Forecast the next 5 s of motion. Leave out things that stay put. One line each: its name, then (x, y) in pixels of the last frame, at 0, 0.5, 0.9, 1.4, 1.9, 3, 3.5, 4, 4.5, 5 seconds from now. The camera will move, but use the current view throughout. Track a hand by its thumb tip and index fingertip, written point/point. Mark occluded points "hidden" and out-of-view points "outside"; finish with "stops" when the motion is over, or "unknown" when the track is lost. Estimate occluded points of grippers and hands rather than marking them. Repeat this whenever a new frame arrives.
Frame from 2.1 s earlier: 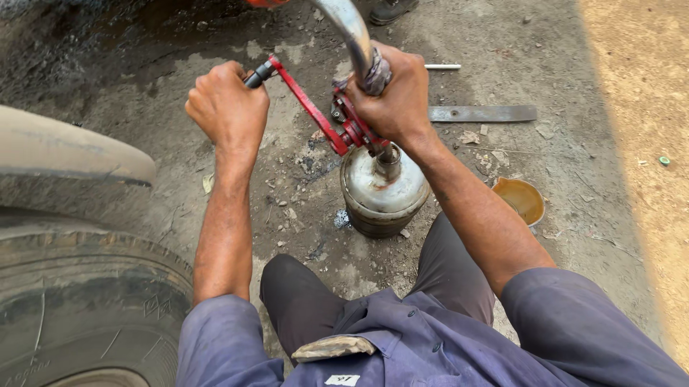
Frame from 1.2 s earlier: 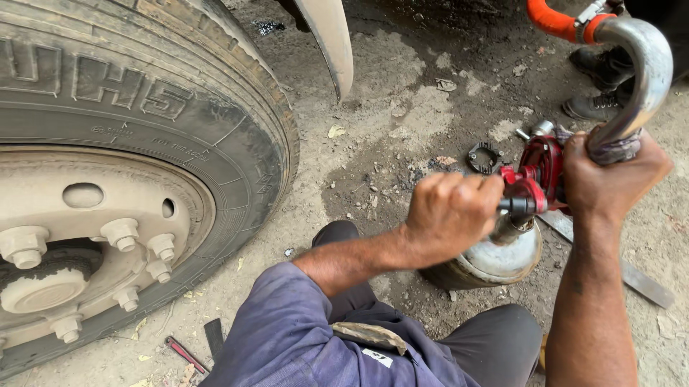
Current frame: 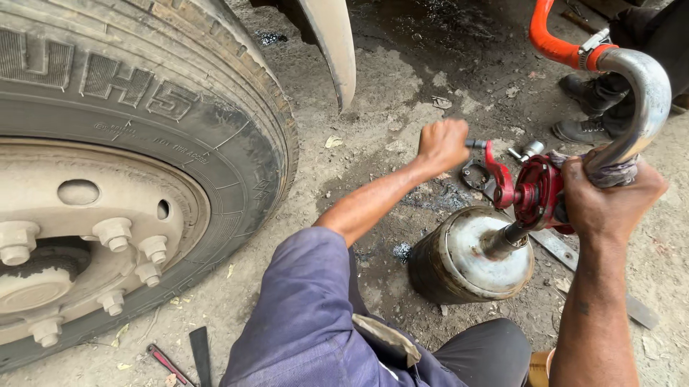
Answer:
red rotary hand pump with crank and curved spout: (540, 193) (542, 194) (541, 189) (533, 194) (511, 202) (522, 207) (528, 202) (524, 207) (503, 200) (515, 205)
greyish purple rag: (614, 173) (617, 172) (611, 164) (597, 178) (579, 176) (585, 180) (576, 167) (581, 176) (566, 167) (582, 174)
left hand: (463, 134)/(463, 133) (485, 88)/(485, 97) (486, 173)/(484, 176) (461, 284)/(451, 276) (450, 206)/(449, 205) (471, 107)/(466, 107) (477, 190)/(460, 200) (447, 288)/(437, 280) (438, 239)/(436, 238) (474, 158)/(471, 158)
right hand: (580, 167)/(582, 174) (587, 170)/(586, 174) (584, 157)/(582, 157) (566, 161)/(573, 170) (552, 167)/(567, 171) (569, 166)/(580, 170) (559, 155)/(567, 161) (562, 163)/(570, 168) (549, 161)/(553, 165) (563, 165)/(574, 169)

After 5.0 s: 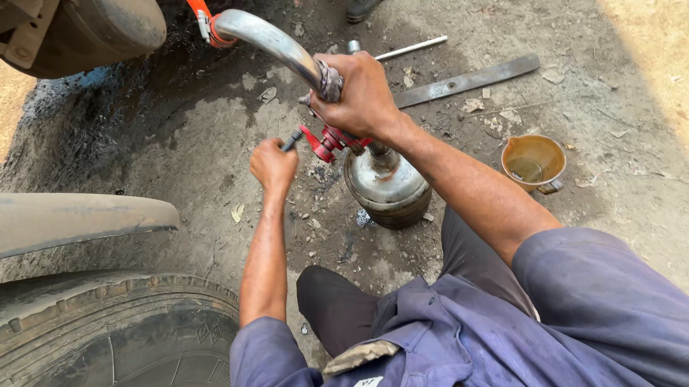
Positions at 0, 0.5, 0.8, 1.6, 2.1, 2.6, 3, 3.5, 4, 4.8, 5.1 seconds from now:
left hand: (289, 135)/(289, 136) (226, 109)/(228, 115) (243, 144)/(246, 165) (372, 231)/(365, 236) (347, 178)/(339, 180) (296, 131)/(287, 140) (240, 117)/(237, 126) (241, 136)/(240, 155) (324, 199)/(319, 226) (369, 205)/(361, 213) (345, 181)/(340, 182)

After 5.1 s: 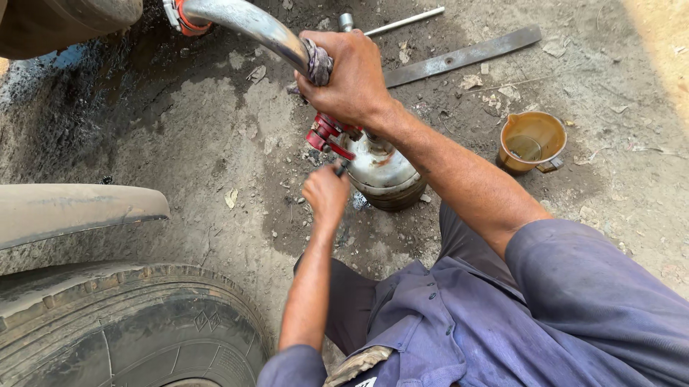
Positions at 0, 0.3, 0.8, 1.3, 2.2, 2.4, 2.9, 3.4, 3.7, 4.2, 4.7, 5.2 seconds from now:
red rotary hand pump with crank and curved spout: (332, 125) (331, 119) (326, 118) (327, 121) (330, 123) (330, 123) (326, 123) (327, 123) (328, 127) (322, 130) (344, 100) (344, 97)
left hand: (339, 165)/(334, 166) (296, 129)/(293, 128) (227, 95)/(228, 91) (235, 122)/(238, 146) (368, 206)/(361, 204) (352, 184)/(346, 182) (276, 115)/(272, 118) (211, 98)/(218, 105) (214, 112)/(216, 135) (280, 171)/(282, 206) (329, 197)/(328, 225) (337, 192)/(334, 216)
right hand: (297, 73)/(306, 62) (299, 64)/(310, 62) (305, 58)/(313, 59) (304, 54)/(315, 56) (295, 73)/(307, 69) (297, 69)/(304, 69) (298, 70)/(312, 66) (302, 64)/(312, 65) (302, 65)/(311, 68) (290, 70)/(306, 52) (368, 68)/(381, 68) (354, 67)/(359, 59)

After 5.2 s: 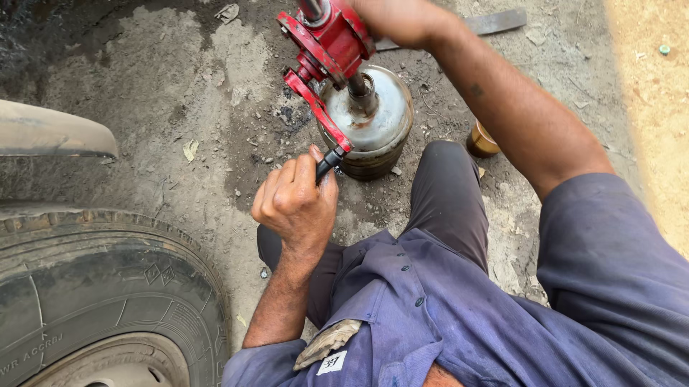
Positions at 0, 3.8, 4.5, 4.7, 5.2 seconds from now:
red rotary hand pump with crank and curved spout: (332, 43) (337, 65) (322, 39) (328, 36) (334, 36)
left hand: (315, 149)/(309, 176) (340, 159)/(335, 166) (225, 52)/(227, 57) (192, 12)/(196, 27) (162, 10)/(177, 46)
right hand: (346, 10)/(351, 4) (358, 48)/(350, 44) (340, 47)/outside (349, 47)/outside (353, 48)/outside

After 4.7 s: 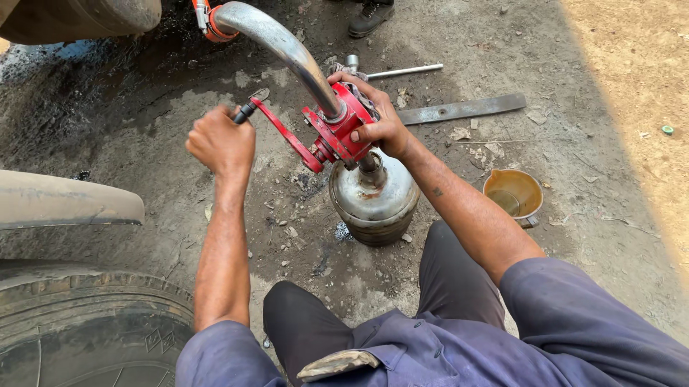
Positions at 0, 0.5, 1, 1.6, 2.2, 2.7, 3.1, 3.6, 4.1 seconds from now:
red rotary hand pump with crank and curved spout: (342, 125) (346, 128) (337, 127) (333, 130) (324, 134) (332, 130) (335, 131) (343, 129) (337, 132)
left hand: (232, 105)/(234, 115) (208, 109)/(215, 135) (278, 201)/(277, 230) (346, 233)/(339, 246) (305, 171)/(294, 170) (250, 129)/(255, 132) (211, 106)/(215, 111) (206, 119)/(207, 142) (254, 188)/(256, 222)
right hand: (358, 137)/(329, 82) (361, 138)/(331, 82) (354, 140)/(323, 86) (352, 144)/(323, 88) (352, 145)/(323, 91) (356, 145)/(326, 87) (357, 147)/(329, 87) (359, 144)/(327, 87) (347, 146)/(321, 88)

